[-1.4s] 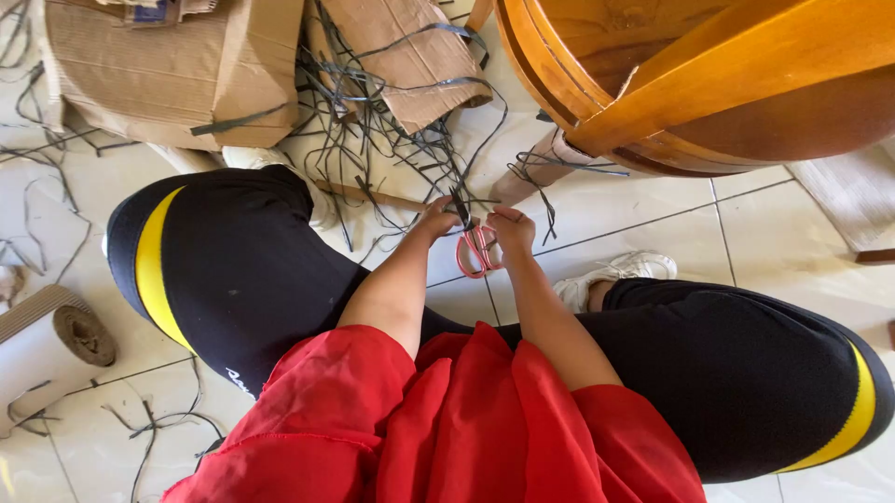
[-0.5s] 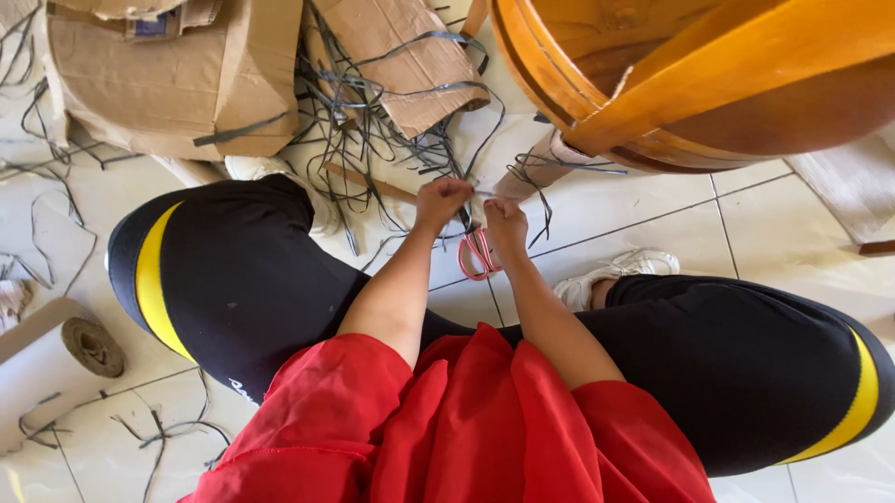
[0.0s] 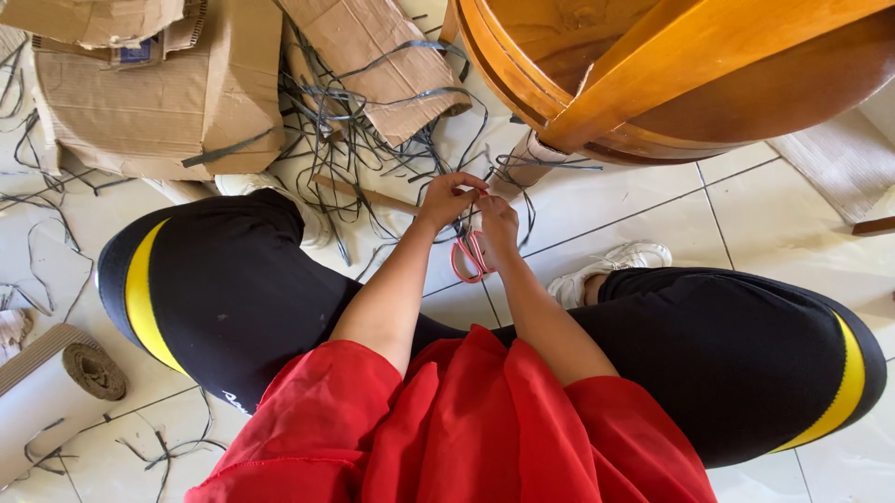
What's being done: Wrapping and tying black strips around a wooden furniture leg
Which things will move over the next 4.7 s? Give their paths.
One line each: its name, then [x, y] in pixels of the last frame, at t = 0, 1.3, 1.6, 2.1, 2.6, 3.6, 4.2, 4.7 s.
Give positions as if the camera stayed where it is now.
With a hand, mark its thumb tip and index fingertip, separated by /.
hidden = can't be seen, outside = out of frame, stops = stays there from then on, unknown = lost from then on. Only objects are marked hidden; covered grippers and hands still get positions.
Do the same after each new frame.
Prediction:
short black plastic strip: [475, 193] hidden hidden [493, 233] [488, 231] [481, 229] [481, 236] [478, 239]
left hand: [475, 193]/[485, 185] [491, 135]/[497, 103] [511, 150]/[513, 136] [474, 228]/[470, 235] [473, 218]/[480, 218] [479, 232]/[479, 230] stops
right hand: [482, 199]/[478, 201] [564, 174]/[560, 172] [550, 176]/[542, 179] [525, 199]/[521, 190] [510, 221]/[502, 216] [487, 227]/[485, 227] [483, 230]/[482, 228] [483, 234]/[480, 232]

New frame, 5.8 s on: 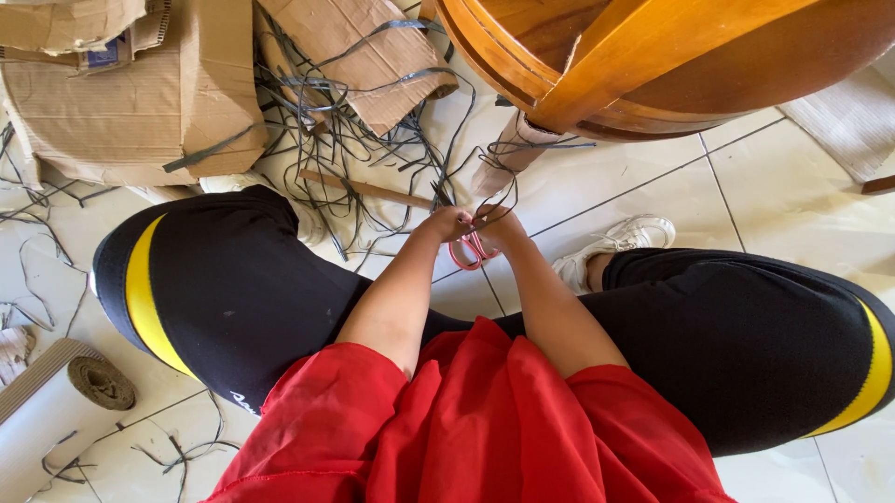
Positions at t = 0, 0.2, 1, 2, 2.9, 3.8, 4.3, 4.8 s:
left hand: [472, 228]/[474, 227] [472, 228]/[474, 227] [476, 230]/[473, 225] [469, 227]/[472, 230] [466, 228]/[471, 228] [450, 226]/[458, 204] [454, 229]/[465, 228] [464, 227]/[472, 223]
right hand: [476, 223]/[476, 221] [476, 224]/[476, 222] [474, 225]/[474, 223] [485, 233]/[481, 229] [493, 231]/[488, 227] [507, 238]/[506, 237] [493, 262]/[485, 261] [494, 247]/[493, 227]

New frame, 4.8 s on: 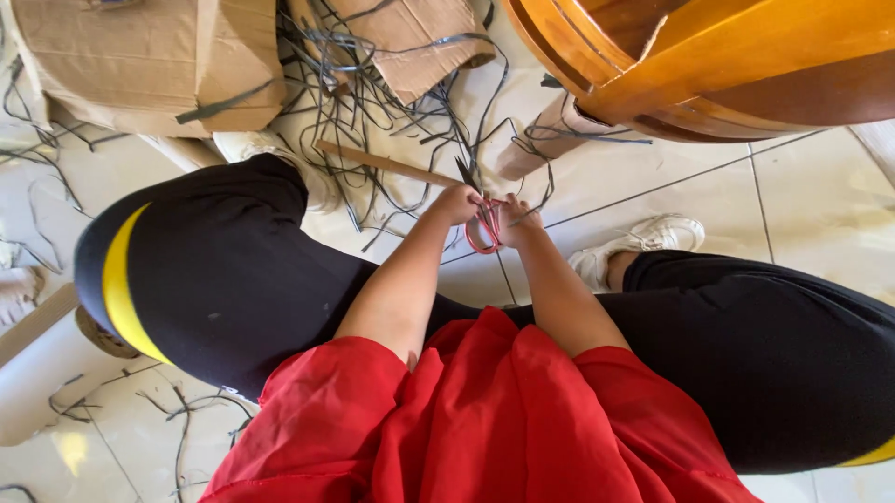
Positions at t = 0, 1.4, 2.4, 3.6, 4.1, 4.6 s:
short black plastic strip: [488, 205] [458, 151] [505, 148] hidden [512, 126] [494, 157]
left hand: [473, 209]/[480, 205] [457, 145]/[463, 138] [491, 163]/[499, 147] [542, 96]/[554, 81] [493, 139]/[503, 129] [479, 176]/[486, 167]
right hand: [502, 233]/[503, 212] [592, 175]/[583, 183] [535, 175]/[534, 168] [583, 130]/[580, 126] [557, 152]/[553, 148] [510, 191]/[518, 182]

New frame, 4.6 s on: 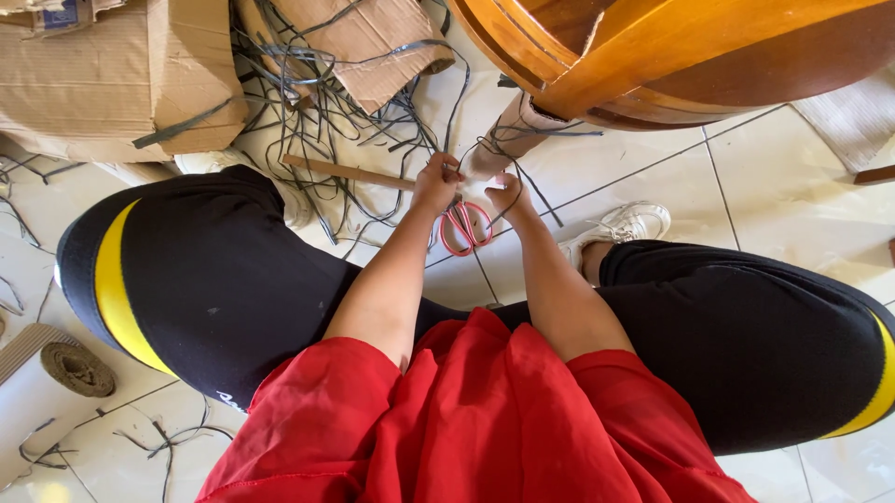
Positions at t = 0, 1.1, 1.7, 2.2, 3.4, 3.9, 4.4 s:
short black plastic strip: [468, 158] [480, 188] [477, 195] [474, 196] stops
left hand: [455, 178]/[460, 168] [482, 196]/[481, 194] [475, 201]/[475, 200] [471, 198]/[472, 196] [465, 208]/[466, 205] stops
right hand: [488, 190]/[495, 181] [494, 197]/[483, 193] [492, 197]/[485, 190] [491, 196]/[483, 190] [482, 201]/[476, 198] stops

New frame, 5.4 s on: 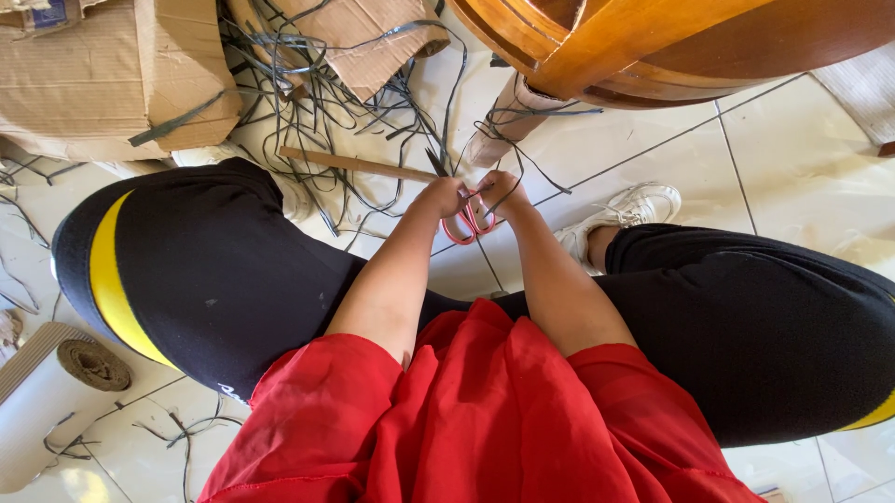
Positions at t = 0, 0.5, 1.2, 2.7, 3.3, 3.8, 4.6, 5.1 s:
left hand: [466, 203]/[468, 199] [468, 203]/[469, 198] [468, 205]/[467, 199] [464, 211]/[467, 210] [456, 204]/[461, 205] [464, 192]/[467, 187] [470, 187]/[474, 185] [477, 153]/[477, 171]
right hand: [484, 193]/[478, 191] [484, 193]/[477, 192] [483, 196]/[477, 194] [494, 194]/[482, 195] [500, 185]/[492, 188] [488, 190]/[479, 193] [486, 190]/[483, 191] [516, 143]/[509, 128]

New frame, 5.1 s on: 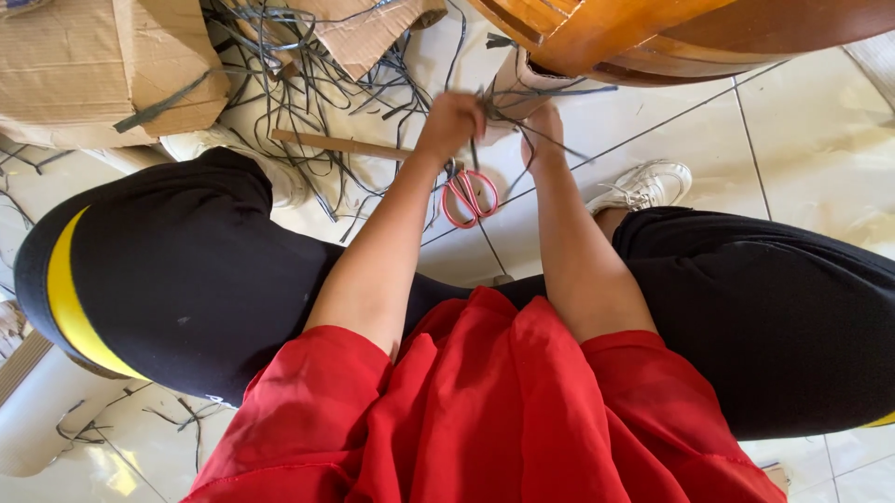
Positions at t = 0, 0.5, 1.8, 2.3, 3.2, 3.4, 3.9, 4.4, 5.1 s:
short black plastic strip: [475, 142] [489, 103] [476, 166] [484, 163] [475, 176] [476, 177] [490, 152] stops
left hand: [478, 119]/[478, 139] [482, 58]/[495, 60] [467, 173]/[465, 173] [494, 167]/[490, 168] [469, 152]/[482, 144] [467, 167]/[477, 156] [482, 151]/[482, 154] stops
right hand: [520, 107]/[513, 91] [534, 70]/[528, 53] [490, 159]/[491, 157] [482, 153]/[491, 154] [484, 166]/[491, 155] [484, 167]/[490, 158] [493, 155]/[496, 150] [484, 155]/[496, 151] [483, 157]/[493, 151]

